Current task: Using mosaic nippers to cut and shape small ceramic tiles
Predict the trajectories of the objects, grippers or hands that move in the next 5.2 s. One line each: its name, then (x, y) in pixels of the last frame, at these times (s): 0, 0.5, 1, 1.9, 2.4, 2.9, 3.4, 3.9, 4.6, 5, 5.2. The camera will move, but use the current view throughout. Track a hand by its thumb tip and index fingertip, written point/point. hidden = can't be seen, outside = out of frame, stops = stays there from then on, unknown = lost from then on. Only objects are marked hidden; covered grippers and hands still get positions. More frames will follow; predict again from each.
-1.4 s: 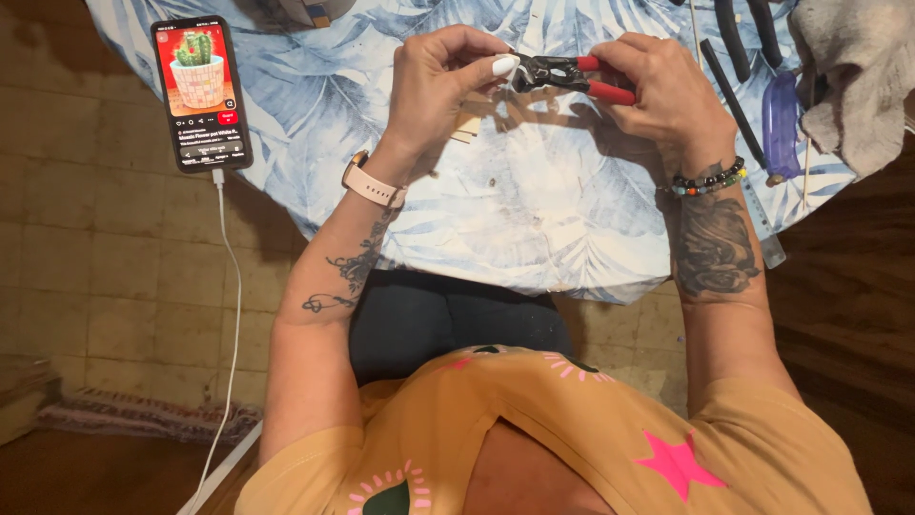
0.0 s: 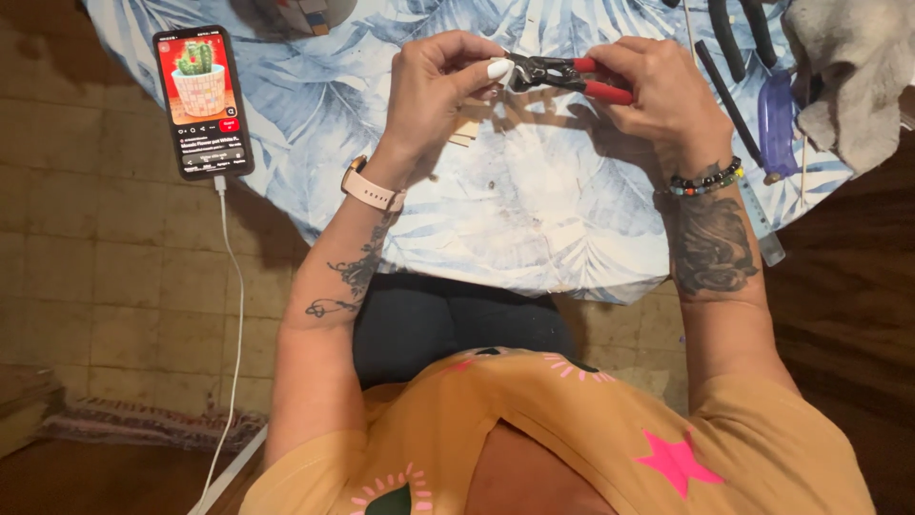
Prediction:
red-handled mosaic nippers: (568, 74) (568, 72) (567, 74) (578, 52) (614, 8) (599, 20) (580, 42) (591, 30) stops
small white ceramic tile: (505, 73) (505, 72) (504, 72) (491, 60) (484, 48) (477, 36) (475, 31) hidden hidden hidden hidden
small white ceramic tile: hidden hidden hidden hidden hidden hidden hidden hidden (462, 54) (481, 56) (489, 42)
left hand: (503, 64)/(507, 57) (499, 65)/(507, 55) (505, 64)/(506, 58) (489, 50)/(494, 44) (416, 8)/(484, 36) (475, 47)/(482, 23) (469, 43)/(476, 19) (442, 71)/(446, 51) (455, 50)/(475, 45) (476, 57)/(488, 57) (475, 53)/(488, 50)
right hand: (589, 91)/(587, 61) (588, 90)/(586, 62) (589, 92)/(589, 63) (599, 75)/(605, 48) (622, 44)/(631, 22) (617, 55)/(624, 42) (604, 65)/(608, 43) (608, 59)/(625, 32) (622, 68)/(629, 27) stops

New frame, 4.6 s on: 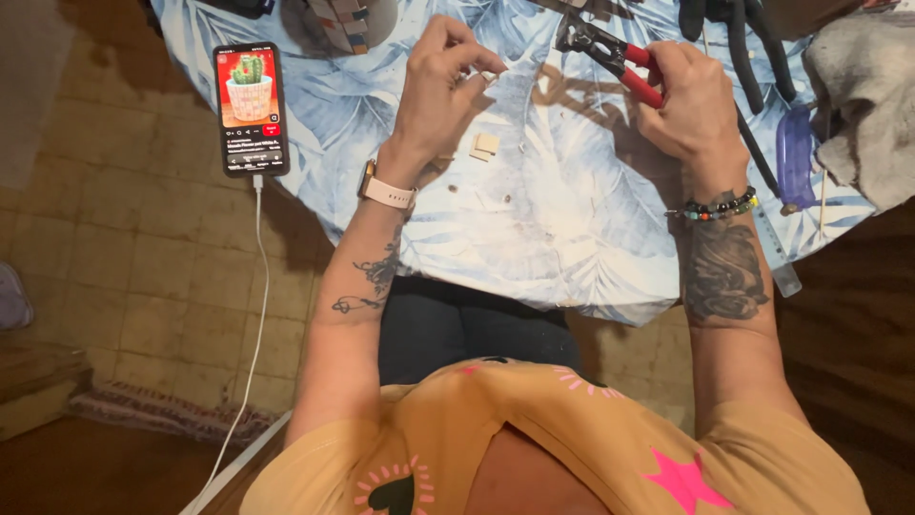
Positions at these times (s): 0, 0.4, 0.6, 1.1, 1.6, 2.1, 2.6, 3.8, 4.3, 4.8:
red-handled mosaic nippers: (615, 56) (618, 55) (614, 57) (611, 59) (606, 64) (586, 86) (578, 95) stops
small white ceramic tile: (488, 76) (505, 77) (513, 65) (494, 70) (483, 64) (497, 68) (510, 81) stops
left hand: (482, 72)/(500, 68) (500, 79)/(511, 79) (499, 75)/(511, 72) (492, 63)/(467, 58) (502, 64)/(492, 69) (490, 68)/(504, 49) (512, 76)/(516, 67) (522, 83)/(527, 74) stops
right hand: (641, 95)/(649, 58) (641, 95)/(652, 57) (641, 99)/(649, 59) (635, 99)/(646, 61) (628, 97)/(643, 64) (593, 109)/(612, 104) (599, 115)/(604, 93) (609, 116)/(611, 95) (611, 112)/(624, 107) (608, 114)/(602, 85)

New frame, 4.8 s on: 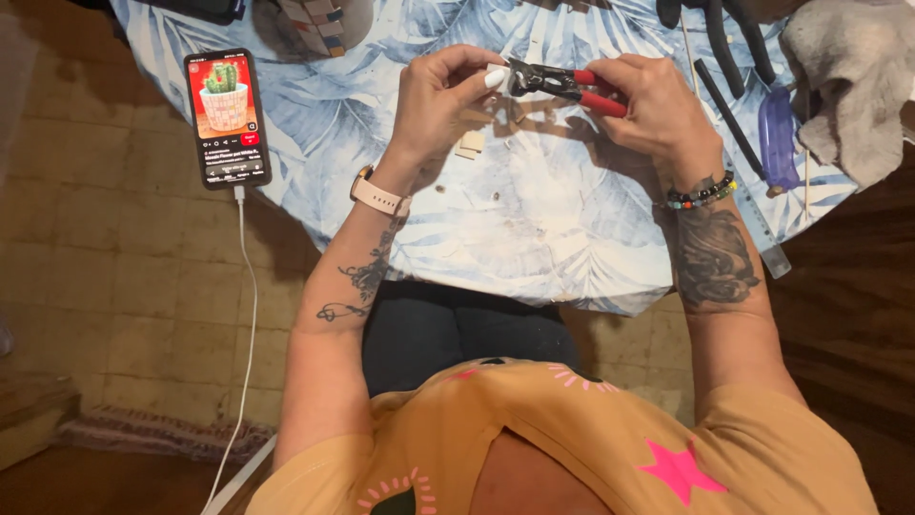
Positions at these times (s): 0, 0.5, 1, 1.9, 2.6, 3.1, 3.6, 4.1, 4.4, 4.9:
red-handled mosaic nippers: (566, 83) (566, 85) (568, 88) (561, 90) (563, 91) (567, 91) (601, 32) (601, 31) (592, 31) (604, 26)
small white ceramic tile: (497, 77) (501, 79) (502, 83) (496, 78) (499, 81) (499, 80) (478, 56) (418, 26) (417, 36) (417, 51)
left hand: (501, 72)/(507, 69) (496, 74)/(508, 66) (500, 77)/(508, 64) (498, 72)/(502, 62) (498, 75)/(504, 68) (498, 78)/(506, 64) (440, 25)/(480, 39) (444, 28)/(429, 22) (420, 40)/(403, 48) (473, 139)/(468, 125)
right hand: (593, 103)/(585, 74) (594, 107)/(579, 76) (591, 104)/(585, 82) (586, 108)/(576, 83) (594, 111)/(584, 86) (602, 106)/(600, 96) (606, 71)/(610, 48) (608, 68)/(612, 53) (607, 65)/(608, 49) (620, 66)/(621, 42)

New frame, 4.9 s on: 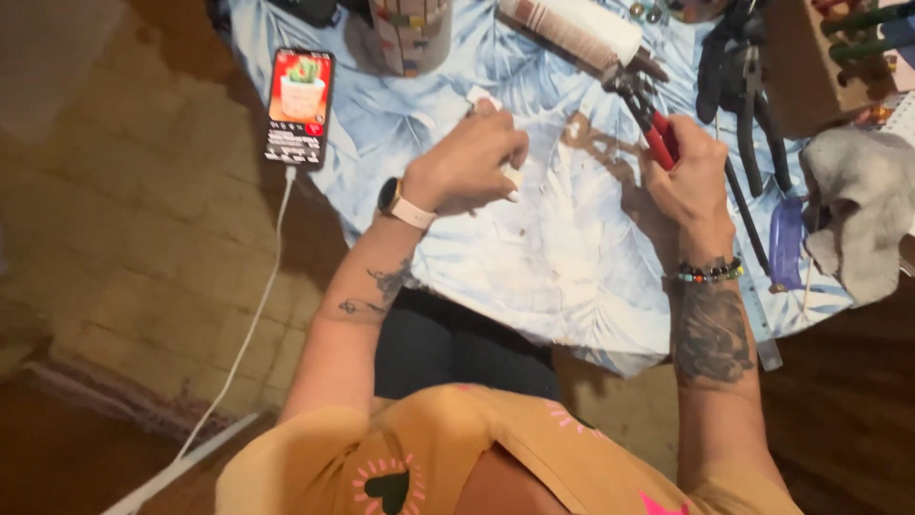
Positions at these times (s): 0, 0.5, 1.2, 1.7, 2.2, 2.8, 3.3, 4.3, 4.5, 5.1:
red-handled mosaic nippers: (645, 113) (635, 118) (627, 124) (621, 127) (618, 129) (649, 113) (636, 112) (646, 111) (655, 110) (650, 121)
small white ceramic tile: (508, 182) (508, 182) (510, 174) (509, 174) (512, 171) (562, 147) (576, 154) (561, 137) (560, 141) (553, 123)
left hand: (509, 184)/(508, 170) (506, 183)/(503, 176) (506, 185)/(510, 173) (505, 181)/(511, 179) (510, 183)/(514, 179) (565, 152)/(569, 143) (578, 166)/(577, 151) (570, 146)/(575, 138) (569, 149)/(573, 143) (550, 122)/(560, 99)
right hand: (653, 150)/(658, 130) (644, 154)/(652, 140) (641, 159)/(648, 143) (639, 160)/(646, 147) (636, 162)/(645, 143) (620, 148)/(615, 152) (580, 171)/(594, 158) (612, 147)/(611, 148) (624, 143)/(609, 153) (651, 155)/(655, 168)

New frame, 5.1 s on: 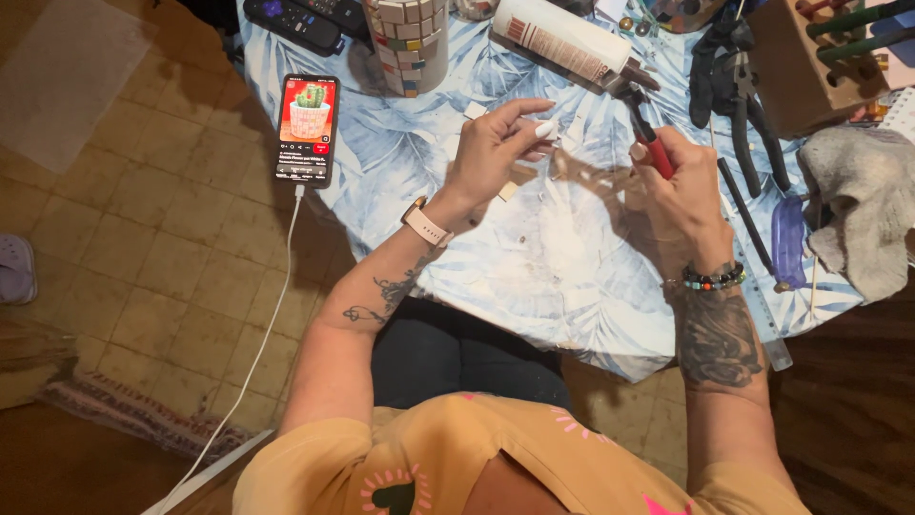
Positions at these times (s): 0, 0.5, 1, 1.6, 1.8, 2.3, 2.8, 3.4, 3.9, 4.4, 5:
red-handled mosaic nippers: (642, 126) (613, 147) (602, 161) stops
left hand: (543, 129)/(552, 107) (535, 120)/(544, 111) (544, 132)/(554, 124) (549, 135)/(549, 131) stops
right hand: (644, 159)/(649, 171) (625, 166)/(630, 154) (617, 177)/(621, 168) (616, 180)/(619, 162) (616, 181)/(619, 165) (622, 180)/(629, 175) (621, 179)/(619, 159) (620, 184)/(614, 158) (621, 178)/(622, 170) (619, 185)/(613, 162) (618, 182)/(620, 171)

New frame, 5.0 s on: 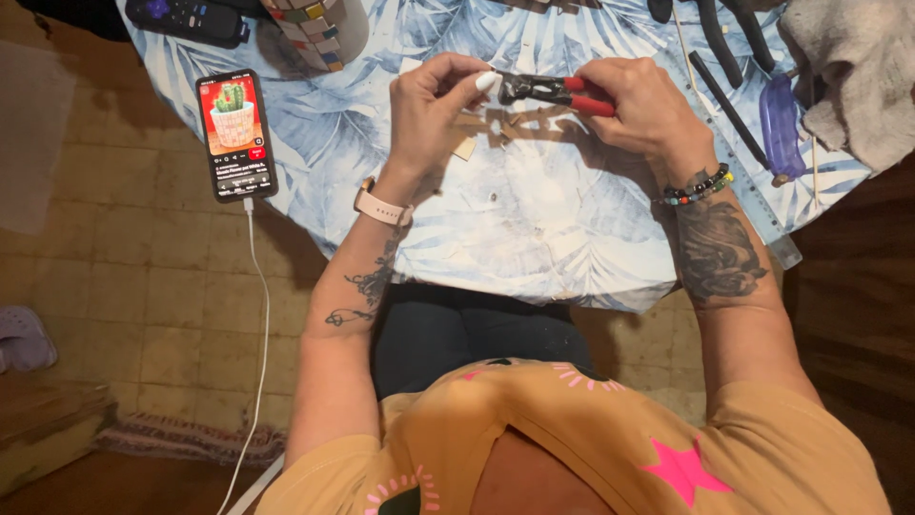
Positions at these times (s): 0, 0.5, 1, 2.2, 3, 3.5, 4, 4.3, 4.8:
red-handled mosaic nippers: (559, 90) (562, 63) (572, 61) (568, 62) (550, 82) (556, 77) (552, 87) stops
small white ceramic tile: (492, 86) (438, 81) (392, 76) hidden hidden hidden hidden hidden hidden
small white ceramic tile: (463, 147) (463, 147) (465, 147) (418, 19) (465, 57) (479, 71) (486, 80) stops
left hand: (491, 77)/(494, 72) (397, 61)/(395, 43) (466, 147)/(442, 144) (414, 39)/(414, 19) (458, 60)/(464, 45) (477, 73)/(468, 38) (485, 78)/(481, 65) stops
right hand: (582, 106)/(582, 92) (586, 89)/(587, 63) (594, 85)/(597, 59) (584, 84)/(593, 61) (575, 107)/(575, 80) (576, 101)/(578, 77) (575, 105)/(571, 83) stops

